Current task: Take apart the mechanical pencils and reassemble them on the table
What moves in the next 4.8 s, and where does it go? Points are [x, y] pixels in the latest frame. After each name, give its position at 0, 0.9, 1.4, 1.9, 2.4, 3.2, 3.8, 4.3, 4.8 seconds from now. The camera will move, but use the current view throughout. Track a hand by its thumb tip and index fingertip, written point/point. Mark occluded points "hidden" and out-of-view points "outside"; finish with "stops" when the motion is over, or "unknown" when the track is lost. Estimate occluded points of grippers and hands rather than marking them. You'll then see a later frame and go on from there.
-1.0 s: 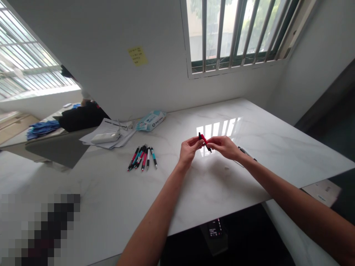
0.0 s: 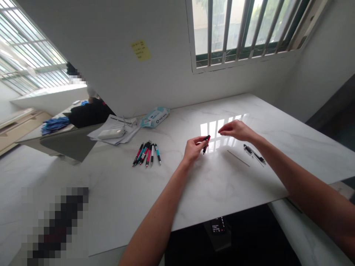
black pen grip section: [206, 139] [209, 138] [206, 139] [207, 138] [206, 139] [200, 135] [203, 137] stops
thin pen refill: [239, 157] [239, 157] [239, 157] [239, 157] [239, 157] [220, 134] [213, 120] [214, 123] [214, 125]
small pen spring: [219, 133] [212, 135] hidden hidden hidden hidden hidden hidden hidden
right hand: [220, 134]/[218, 134] [212, 137]/[210, 136] [223, 135]/[222, 132] [225, 136]/[221, 135] [235, 149]/[231, 147] [221, 139]/[218, 138] [212, 129]/[211, 128] [213, 132]/[211, 131] [211, 135]/[209, 134]

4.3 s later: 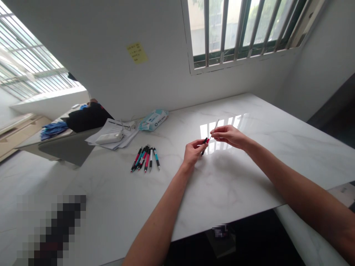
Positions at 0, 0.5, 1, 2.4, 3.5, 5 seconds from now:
red pen barrel: [205, 147] [205, 147] [203, 145] [203, 146] [199, 144] [198, 143]
black pen grip section: [205, 141] [206, 140] [201, 138] [203, 141] [216, 126] [208, 140]
thin pen refill: [214, 130] [213, 131] [207, 130] [213, 135] [212, 137] hidden
left hand: [210, 143]/[209, 141] [211, 143]/[209, 141] [206, 141]/[206, 138] [208, 144]/[207, 141] [206, 145]/[206, 141] [203, 145]/[204, 143]
right hand: [213, 135]/[211, 134] [211, 138]/[210, 137] [211, 138]/[211, 135] [215, 131]/[214, 128] [215, 129]/[216, 127] [211, 141]/[209, 139]

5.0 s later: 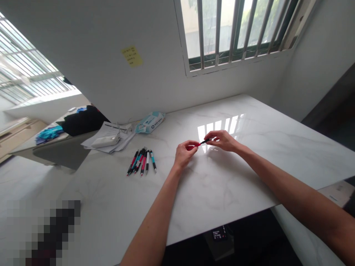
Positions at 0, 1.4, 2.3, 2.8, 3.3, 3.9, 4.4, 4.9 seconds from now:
right hand: [207, 143]/[204, 141] [209, 142]/[207, 140] [207, 140]/[209, 146] [208, 141]/[207, 143] [207, 140]/[211, 148] [208, 139]/[212, 147] [209, 139]/[211, 146] [209, 141]/[208, 142]

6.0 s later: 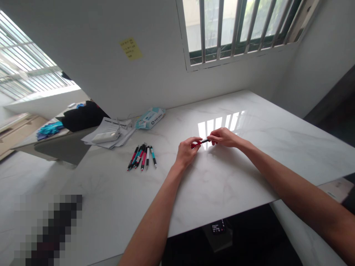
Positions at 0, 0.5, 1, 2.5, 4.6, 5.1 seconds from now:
red pen barrel: [196, 145] [195, 144] [196, 144] [195, 144] [153, 154] [153, 154]
black pen grip section: [205, 141] [204, 140] [204, 141] [202, 142] [156, 161] [156, 161]
right hand: [207, 138]/[210, 143] [208, 140]/[209, 141] [207, 139]/[209, 142] [205, 142]/[206, 143] [248, 149]/[237, 140] [241, 150]/[235, 143]

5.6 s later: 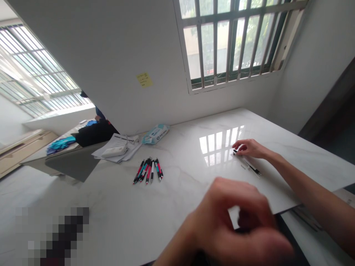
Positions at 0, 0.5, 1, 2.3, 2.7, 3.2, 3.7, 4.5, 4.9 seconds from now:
black pen grip section: [235, 151] [214, 158] [201, 155] [204, 158] [202, 159] [202, 159] [203, 159] [203, 159] [202, 152]
silver pen tip: hidden hidden [222, 142] [208, 156] [208, 157] [207, 157] [208, 158] [208, 158] hidden
left hand: [275, 239]/[245, 237] [214, 159]/[212, 157] [202, 154]/[202, 153] [207, 159]/[207, 158] [207, 159]/[206, 158] [207, 160]/[207, 159] [207, 160]/[206, 159] [208, 160]/[207, 159] [207, 155]/[205, 153]
right hand: [237, 153]/[233, 149] [215, 160]/[216, 157] [222, 144]/[221, 145] [209, 156]/[208, 153] [209, 157]/[208, 153] [208, 157]/[207, 156] [209, 158]/[208, 158] [209, 159]/[209, 159] [208, 156]/[209, 162]

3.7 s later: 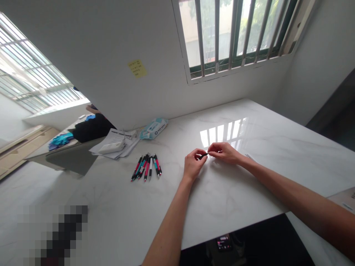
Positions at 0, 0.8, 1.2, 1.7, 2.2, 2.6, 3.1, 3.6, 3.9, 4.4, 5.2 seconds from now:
black pen grip section: [203, 155] [203, 155] [202, 148] [199, 145] [202, 148] [205, 149] [204, 149] [205, 150] [205, 150] [207, 152] [208, 152]
white pen barrel: hidden hidden hidden [253, 161] [237, 151] [210, 158] [207, 160] [207, 160] [204, 161] [205, 158] [206, 159]
small pen spring: hidden hidden hidden [252, 166] [252, 166] [252, 166] [252, 166] [252, 159] [223, 142] [211, 150] [212, 148]
left hand: [207, 156]/[207, 155] [208, 157]/[207, 155] [207, 151]/[205, 149] [204, 150]/[201, 148] [209, 153]/[206, 152] [211, 155]/[211, 154] [210, 154]/[209, 153] [211, 154]/[209, 152] [210, 154]/[208, 152] [210, 155]/[210, 154] [210, 155]/[210, 154]
right hand: [209, 154]/[209, 154] [210, 155]/[210, 155] [208, 153]/[210, 158] [258, 166]/[258, 163] [239, 157]/[238, 154] [211, 164]/[211, 162] [250, 160]/[252, 154] [251, 156]/[251, 156] [224, 143]/[222, 143] [212, 150]/[212, 152] [213, 149]/[212, 147]

